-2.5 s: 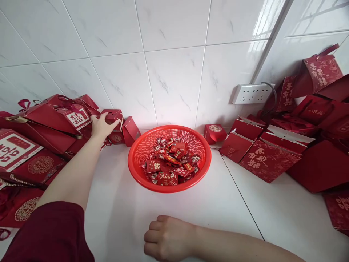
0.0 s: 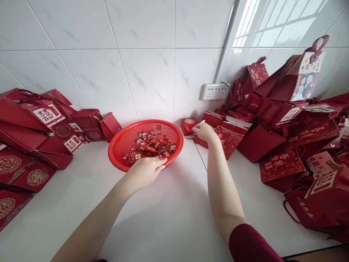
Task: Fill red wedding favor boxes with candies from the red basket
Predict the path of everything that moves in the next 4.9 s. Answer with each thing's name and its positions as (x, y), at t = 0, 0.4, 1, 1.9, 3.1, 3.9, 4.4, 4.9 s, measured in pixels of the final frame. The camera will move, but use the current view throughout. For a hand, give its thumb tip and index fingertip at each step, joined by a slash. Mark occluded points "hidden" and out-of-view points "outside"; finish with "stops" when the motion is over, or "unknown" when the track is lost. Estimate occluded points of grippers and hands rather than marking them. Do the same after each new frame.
red favor box with round gold emblem: (189, 127) (189, 124) (173, 188) (156, 194) (170, 195) (165, 200) (161, 204) (161, 206)
left hand: (164, 165)/(170, 162) (163, 165)/(169, 163) (134, 144)/(138, 141) (142, 191)/(146, 197) (153, 207)/(158, 221) unknown
right hand: (193, 129)/(193, 130) (181, 122)/(182, 121) (185, 168)/(178, 162) (162, 205)/(166, 200) (176, 183)/(184, 181) (165, 161)/(166, 166) (145, 156)/(149, 153) (159, 139)/(155, 138)

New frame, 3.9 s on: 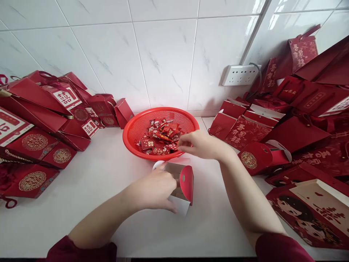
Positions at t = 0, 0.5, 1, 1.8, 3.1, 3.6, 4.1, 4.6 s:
red favor box with round gold emblem: (181, 186) (178, 190) (179, 191) (178, 190) (172, 191) stops
large red candy packet: hidden hidden (172, 127) (178, 162) (169, 188) stops
right hand: (181, 147)/(182, 152) (158, 143)/(161, 140) (175, 124)/(169, 123) (181, 176)/(173, 163) (185, 155)/(187, 160) (179, 130)/(179, 134) (176, 145)/(175, 145) (177, 137)/(171, 138)

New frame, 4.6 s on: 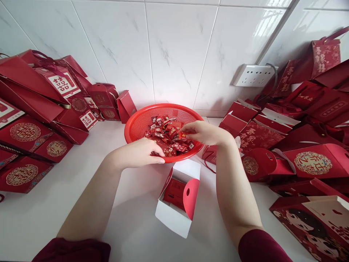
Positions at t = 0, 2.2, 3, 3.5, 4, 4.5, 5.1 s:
red favor box with round gold emblem: (178, 196) (176, 186) (176, 188) (175, 189) (177, 188) (176, 191) (174, 191)
red candy packet with gold lettering: (185, 135) (175, 189) stops
red floral gift box with rope handle: hidden outside (300, 141) (213, 101) (188, 114) (188, 114) (180, 122)
left hand: (163, 160)/(164, 165) (164, 170)/(154, 169) (163, 168)/(154, 165) (164, 169)/(153, 167) (164, 170)/(154, 167) (164, 171)/(154, 170) (161, 170)/(152, 170)

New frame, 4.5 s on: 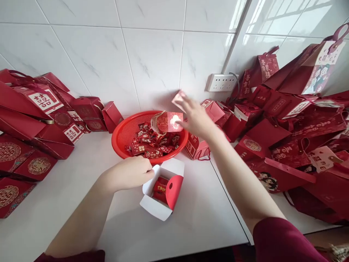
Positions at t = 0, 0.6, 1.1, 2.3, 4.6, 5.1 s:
red favor box with round gold emblem: (163, 190) (161, 189) (162, 189) (163, 192) (167, 185) (176, 193)
red floral gift box with rope handle: (168, 122) (163, 129) (181, 100) (189, 107) stops
left hand: (151, 173)/(141, 173) (148, 172)/(139, 173) (148, 173)/(138, 174) (161, 171)/(143, 178) (162, 184)/(158, 180) (155, 182)/(164, 191)
right hand: (178, 121)/(175, 101) (164, 126)/(157, 127) (197, 87)/(197, 85) (161, 138)/(156, 137) (181, 184)/(177, 182) (202, 175)/(201, 184)

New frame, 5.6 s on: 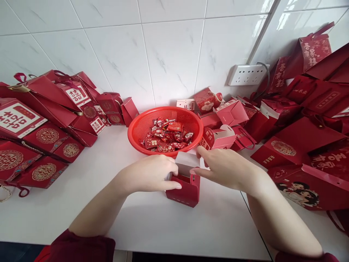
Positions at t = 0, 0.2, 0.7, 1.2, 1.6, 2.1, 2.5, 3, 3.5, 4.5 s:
red favor box with round gold emblem: (184, 184) (185, 184) (185, 184) (186, 185) (187, 186) (180, 186) (126, 197) (108, 139) (96, 81) (101, 84)
right hand: (194, 166)/(201, 162) (186, 163)/(195, 159) (207, 170)/(197, 168) (199, 189)/(196, 181) (195, 177)/(200, 174) (186, 179)/(199, 180) (148, 194)/(156, 200) (151, 198)/(156, 202) (151, 196)/(152, 200) (150, 192)/(152, 194)

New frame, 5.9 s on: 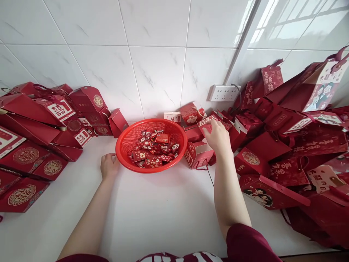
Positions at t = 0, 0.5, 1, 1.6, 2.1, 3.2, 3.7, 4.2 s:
pinkish-red favor box with dark cord handles: (198, 154) (196, 157) (176, 195) (183, 201) (191, 189) (175, 198) (164, 190) (163, 197)
left hand: (118, 156)/(114, 153) (117, 157)/(114, 154) (145, 150)/(151, 149) (184, 210)/(178, 209) (183, 204)/(177, 205) (168, 197)/(169, 194) (156, 198)/(166, 176) (152, 216)/(167, 177)
right hand: (205, 128)/(206, 124) (200, 155)/(196, 155) (182, 208)/(171, 205) (184, 183)/(186, 186) (198, 162)/(201, 170) (175, 179)/(172, 182) (176, 166)/(173, 170) (160, 145)/(161, 141)

